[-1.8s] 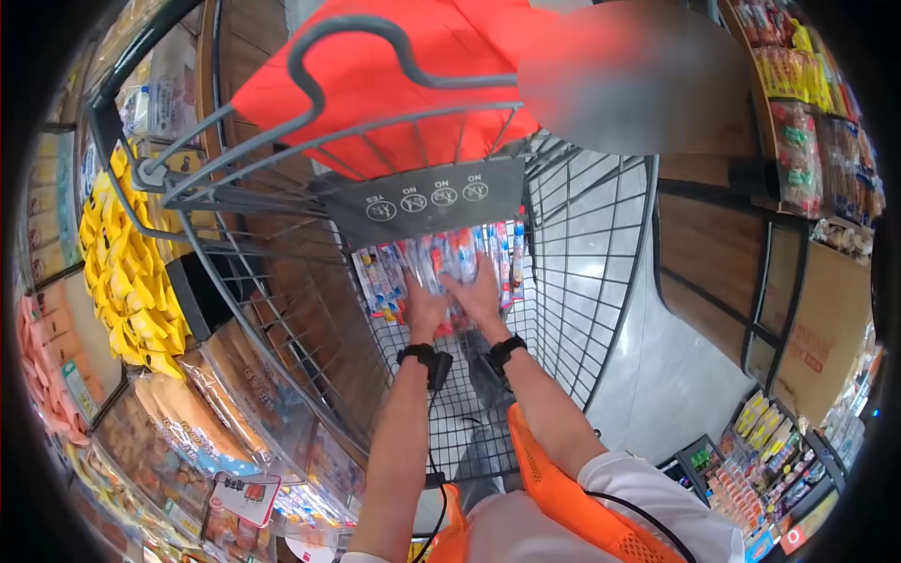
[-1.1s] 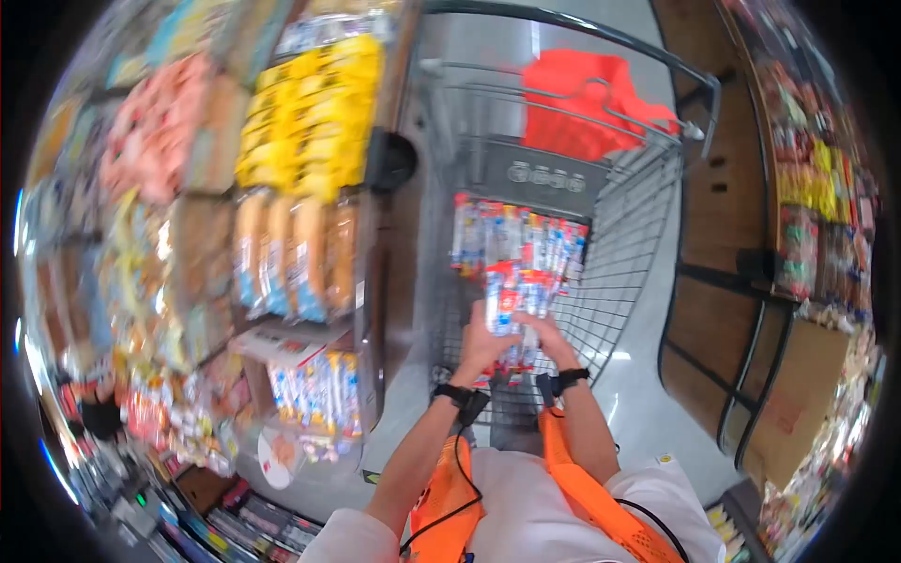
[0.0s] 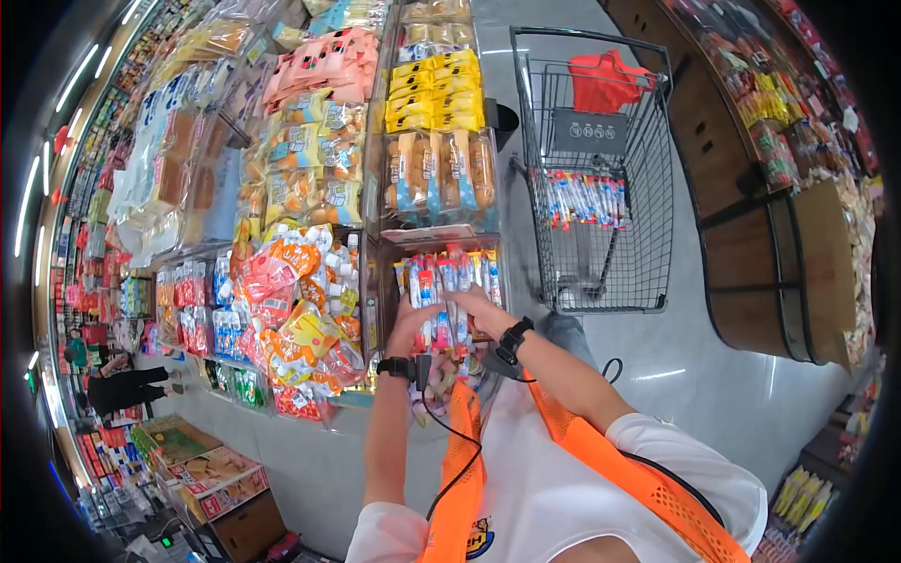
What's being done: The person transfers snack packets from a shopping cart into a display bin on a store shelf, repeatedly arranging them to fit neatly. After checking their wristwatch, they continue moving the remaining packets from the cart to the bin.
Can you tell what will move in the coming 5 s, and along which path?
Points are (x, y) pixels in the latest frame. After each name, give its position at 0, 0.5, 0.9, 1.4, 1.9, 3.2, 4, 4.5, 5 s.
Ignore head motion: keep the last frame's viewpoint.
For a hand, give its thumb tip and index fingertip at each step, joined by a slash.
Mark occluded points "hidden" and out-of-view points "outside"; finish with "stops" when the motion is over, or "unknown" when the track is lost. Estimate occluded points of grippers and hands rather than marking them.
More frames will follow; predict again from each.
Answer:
left hand: (442, 306)/(432, 290) (441, 296)/(424, 269) (458, 296)/(441, 266) (443, 303)/(429, 276) (426, 331)/(418, 299) (449, 301)/(445, 269) (448, 326)/(448, 290) (441, 307)/(424, 280) (422, 318)/(413, 287)
right hand: (442, 294)/(449, 288) (464, 287)/(478, 250) (477, 297)/(484, 264) (476, 323)/(487, 292) (483, 319)/(482, 288) (464, 342)/(468, 303) (462, 321)/(459, 289) (469, 307)/(474, 269) (450, 307)/(447, 274)

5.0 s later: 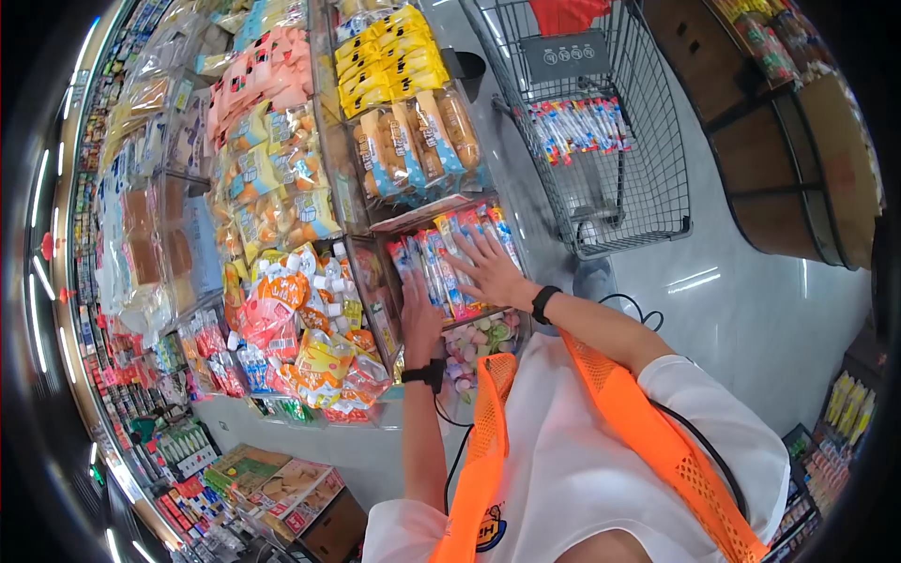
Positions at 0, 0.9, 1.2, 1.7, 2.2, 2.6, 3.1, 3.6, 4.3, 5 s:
left hand: (437, 301)/(419, 272) (453, 264)/(441, 238) (457, 279)/(439, 249) (467, 292)/(442, 257) (473, 295)/(431, 255) (475, 295)/(433, 255) (465, 285)/(441, 258) (465, 289)/(441, 264) (458, 273)/(433, 252) (565, 138)/(531, 128)
right hand: (461, 285)/(450, 252) (473, 286)/(473, 252) (470, 281)/(468, 246) (464, 283)/(453, 254) (468, 267)/(460, 234) (469, 272)/(462, 239) (482, 284)/(479, 251) (564, 243)/(561, 239) (593, 210)/(590, 210) (603, 122)/(620, 113)

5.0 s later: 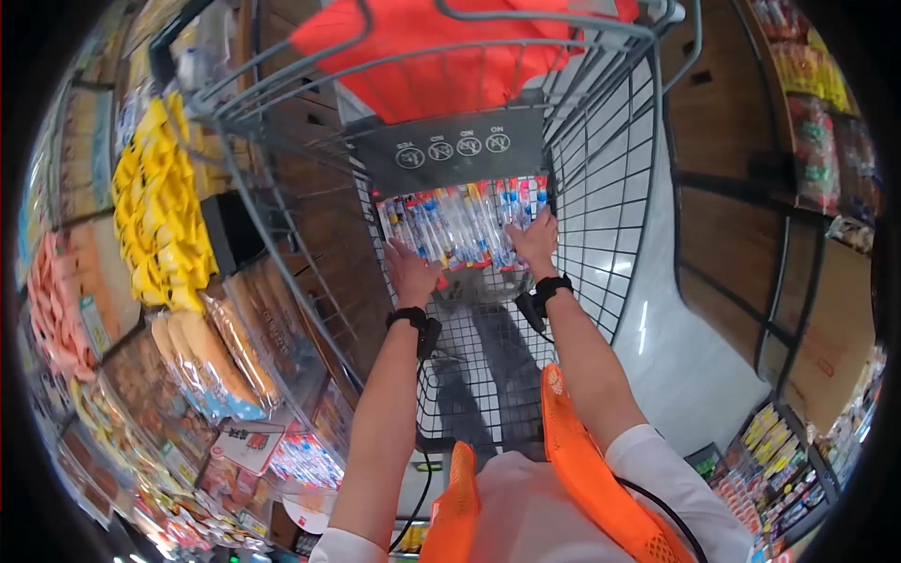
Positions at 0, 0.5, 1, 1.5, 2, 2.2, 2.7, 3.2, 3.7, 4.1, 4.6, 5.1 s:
bunch of red, blue and clear snack stick packets: (466, 224) (460, 227) (464, 234) (477, 237) (447, 352) (393, 461) (311, 518) (289, 471) (285, 481) (281, 495) (278, 502) (277, 504)
left hand: (437, 262)/(390, 240) (441, 230)/(391, 228) (455, 233)/(436, 220) (480, 238)/(468, 223) (464, 360)/(451, 338) (410, 466)/(383, 426) (315, 521)/(308, 508) (281, 470)/(274, 455) (271, 471)/(245, 461) (264, 474)/(234, 469) (279, 475)/(250, 469) (263, 482)/(243, 478)
right hand: (509, 228)/(546, 208) (486, 234)/(523, 211) (475, 234)/(497, 211) (476, 250)/(478, 223) (470, 373)/(459, 308) (423, 476)/(401, 405) (328, 517)/(319, 492) (313, 471)/(313, 446) (312, 461)/(310, 447) (313, 491)/(309, 479) (306, 498)/(286, 488) (310, 491)/(293, 478)

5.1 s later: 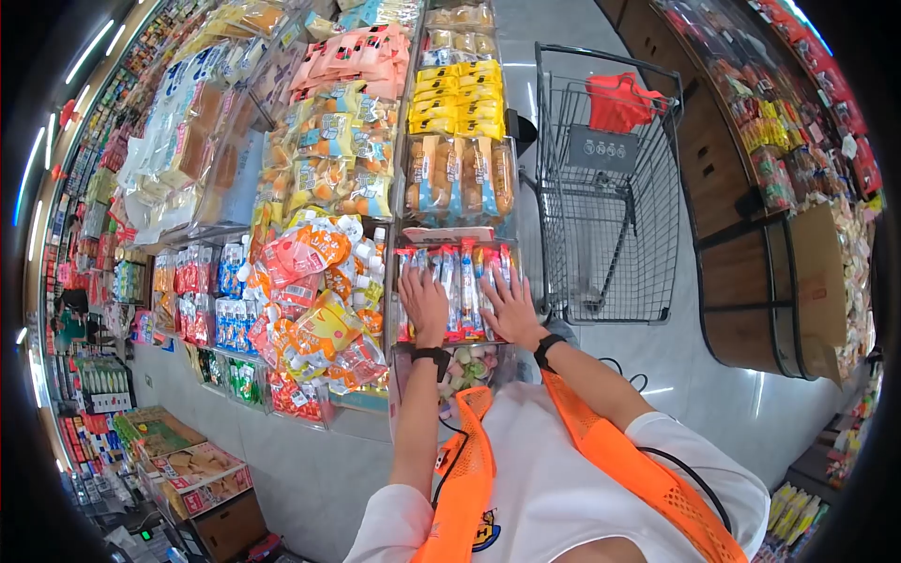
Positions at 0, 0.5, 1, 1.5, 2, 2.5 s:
left hand: (437, 283)/(425, 264) (447, 305)/(431, 279) (445, 303)/(433, 277) (466, 310)/(435, 278) (469, 312)/(442, 275) (452, 300)/(432, 276)
right hand: (483, 308)/(483, 276) (499, 296)/(499, 263) (513, 284)/(517, 256) (520, 285)/(517, 263) (508, 303)/(510, 278) (476, 315)/(474, 283)

